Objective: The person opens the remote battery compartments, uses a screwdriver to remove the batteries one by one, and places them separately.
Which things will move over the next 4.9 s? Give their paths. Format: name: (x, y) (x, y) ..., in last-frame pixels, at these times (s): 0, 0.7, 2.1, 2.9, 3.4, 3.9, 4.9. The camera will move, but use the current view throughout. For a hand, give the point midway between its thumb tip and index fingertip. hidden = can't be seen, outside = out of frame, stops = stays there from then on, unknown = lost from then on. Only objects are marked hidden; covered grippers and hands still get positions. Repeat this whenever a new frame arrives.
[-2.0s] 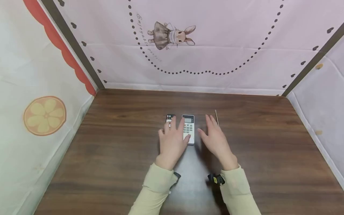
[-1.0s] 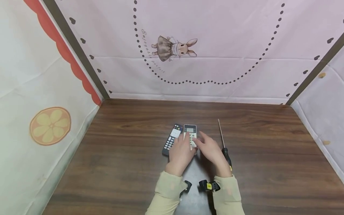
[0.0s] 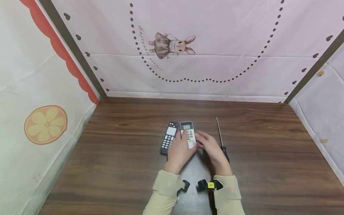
white remote control: (189, 135) (189, 130) (196, 129) (196, 135) (194, 134) (192, 131) (187, 131)
left hand: (184, 137) (184, 132) (190, 131) (190, 137) (189, 137) (188, 132) (182, 130)
right hand: (189, 132) (187, 134) (189, 135) (189, 141) (188, 140) (188, 137) (191, 138)

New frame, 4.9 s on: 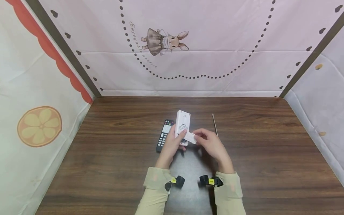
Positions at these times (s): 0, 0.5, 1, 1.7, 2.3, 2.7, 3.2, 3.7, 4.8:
white battery cover: (190, 137) (196, 136) (197, 137) stops
right hand: (186, 135) (192, 134) (194, 135) (193, 136) (194, 137) (194, 137) (193, 136) (193, 136) (200, 128)

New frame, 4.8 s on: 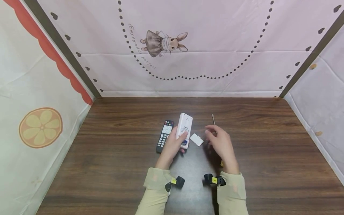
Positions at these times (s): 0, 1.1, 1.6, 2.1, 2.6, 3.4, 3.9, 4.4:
black and yellow screwdriver: (214, 123) (214, 123) (219, 142) (218, 140) (217, 137) (221, 128) (225, 124) (223, 123)
right hand: (199, 129) (207, 135) (208, 137) (209, 134) (208, 133) (211, 127) (214, 124) (212, 124)

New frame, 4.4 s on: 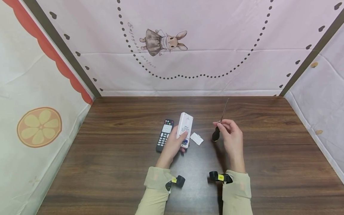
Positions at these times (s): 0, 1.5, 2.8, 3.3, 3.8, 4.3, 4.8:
black and yellow screwdriver: (221, 121) (219, 132) (217, 132) (215, 132) stops
right hand: (211, 123) (200, 136) stops

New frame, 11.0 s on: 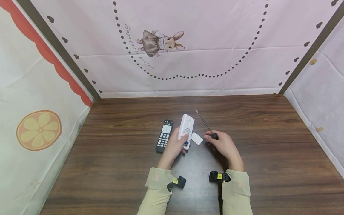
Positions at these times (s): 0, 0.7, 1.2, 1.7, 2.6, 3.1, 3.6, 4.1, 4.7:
white remote control: (186, 131) (186, 132) (186, 132) (186, 132) (185, 131) (183, 128) (178, 125) (166, 120) (151, 118)
black and yellow screwdriver: (211, 132) (212, 132) (211, 132) (211, 132) (212, 132) (212, 129) (204, 127) (203, 132) (194, 138)
left hand: (179, 130) (179, 130) (179, 130) (179, 130) (178, 131) (176, 128) (169, 123) (157, 119) (148, 120)
right hand: (197, 135) (198, 135) (197, 135) (197, 136) (198, 135) (198, 134) (196, 127) (195, 135) (188, 141)

